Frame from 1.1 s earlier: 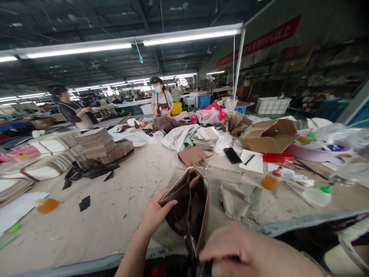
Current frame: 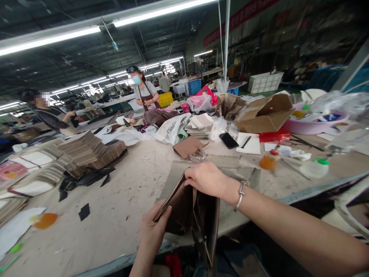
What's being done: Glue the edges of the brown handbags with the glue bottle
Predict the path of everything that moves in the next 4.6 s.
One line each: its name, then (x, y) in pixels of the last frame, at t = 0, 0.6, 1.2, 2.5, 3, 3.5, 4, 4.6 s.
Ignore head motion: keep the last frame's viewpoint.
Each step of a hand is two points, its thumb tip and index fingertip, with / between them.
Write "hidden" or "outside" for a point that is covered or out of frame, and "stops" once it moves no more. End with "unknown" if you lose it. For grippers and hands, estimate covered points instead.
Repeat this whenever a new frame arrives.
brown handbag with lining: (193, 215) (192, 210) (193, 207) (194, 208) (194, 206) (196, 206) (195, 204) (194, 201)
left hand: (170, 208)/(171, 202) (173, 208)/(175, 200) (175, 209)/(174, 196) (176, 202)/(174, 192) (182, 179)/(181, 187) (183, 180)/(182, 188) (189, 181)/(188, 181) (191, 170)/(194, 163)
right hand: (187, 182)/(191, 180) (186, 178)/(184, 173) (186, 175)/(187, 173) (187, 174)/(189, 172) (192, 178)/(192, 168) (196, 166)/(196, 166) (195, 166)/(196, 165) (220, 171)/(217, 164)

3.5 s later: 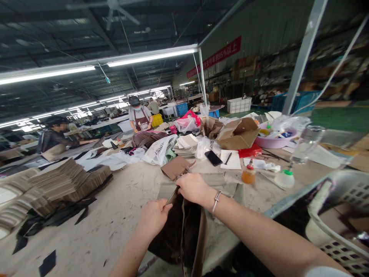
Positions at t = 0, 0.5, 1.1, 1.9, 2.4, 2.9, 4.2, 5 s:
brown handbag with lining: (182, 232) (180, 230) (180, 227) (182, 232) (189, 236) (177, 235) (175, 228) (176, 226)
left hand: (169, 205)/(167, 214) (174, 205)/(173, 206) (177, 193)/(180, 185) (179, 186)/(177, 193) (156, 202)/(155, 208) (156, 227)/(161, 208) (171, 199)/(166, 205) (171, 197)/(165, 203)
right hand: (181, 189)/(181, 188) (180, 188)/(181, 187) (201, 192)/(199, 185) (199, 267)/(197, 233) (231, 240)/(222, 198) (202, 213)/(193, 200) (196, 203)/(192, 195) (189, 196)/(191, 200)

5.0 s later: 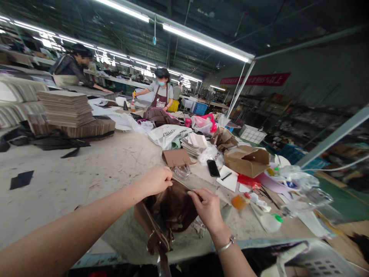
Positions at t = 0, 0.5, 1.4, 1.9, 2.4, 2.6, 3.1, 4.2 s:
brown handbag with lining: (167, 212) (166, 212) (164, 213) (169, 215) (171, 217) (172, 217) (173, 216) (172, 224)
left hand: (172, 183)/(165, 186) (172, 183)/(165, 185) (171, 182)/(167, 185) (167, 191)/(164, 187) (173, 182)/(167, 186) (173, 180)/(168, 184) (173, 181)/(169, 184) (175, 188)/(173, 188)
right hand: (191, 192)/(190, 195) (189, 193)/(187, 197) (177, 190)/(183, 191) (179, 187)/(183, 192) (182, 192)/(185, 200) (181, 192)/(184, 199) (176, 187)/(179, 188) (185, 191)/(186, 198)

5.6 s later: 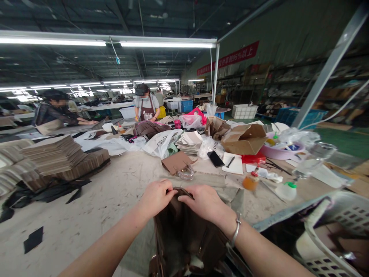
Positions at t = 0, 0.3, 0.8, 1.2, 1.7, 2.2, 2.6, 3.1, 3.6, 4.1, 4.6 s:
left hand: (175, 190)/(171, 195) (176, 194)/(172, 191) (175, 195)/(169, 200) (173, 192)/(171, 188) (172, 191)/(170, 194) (172, 190)/(169, 195) (171, 188)/(168, 194) (170, 190)/(167, 194) (171, 196)/(167, 199) (169, 192)/(165, 202) (168, 191)/(164, 199)
right hand: (181, 198)/(183, 196) (183, 189)/(186, 194) (186, 188)/(188, 194) (187, 187)/(188, 192) (187, 187)/(188, 193) (186, 187)/(188, 194) (185, 187)/(188, 195) (178, 189)/(181, 190) (178, 189)/(182, 191) (179, 189)/(181, 191) (173, 193)/(174, 190)

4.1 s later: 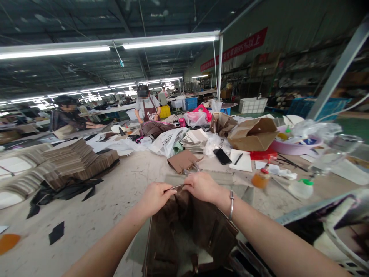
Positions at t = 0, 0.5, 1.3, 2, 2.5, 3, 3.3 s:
brown handbag with lining: (189, 232) (189, 231) (191, 228) (191, 227) (189, 233) (186, 241) (188, 243)
left hand: (174, 190)/(171, 200) (173, 189)/(170, 197) (171, 189)/(172, 189) (169, 186)/(169, 192) (171, 202)/(172, 201) unknown
right hand: (184, 187)/(187, 189) (179, 191)/(180, 188) (181, 185)/(184, 188) (180, 186)/(183, 188) (178, 189)/(181, 191) (174, 191)/(178, 193) (176, 185)/(177, 193)

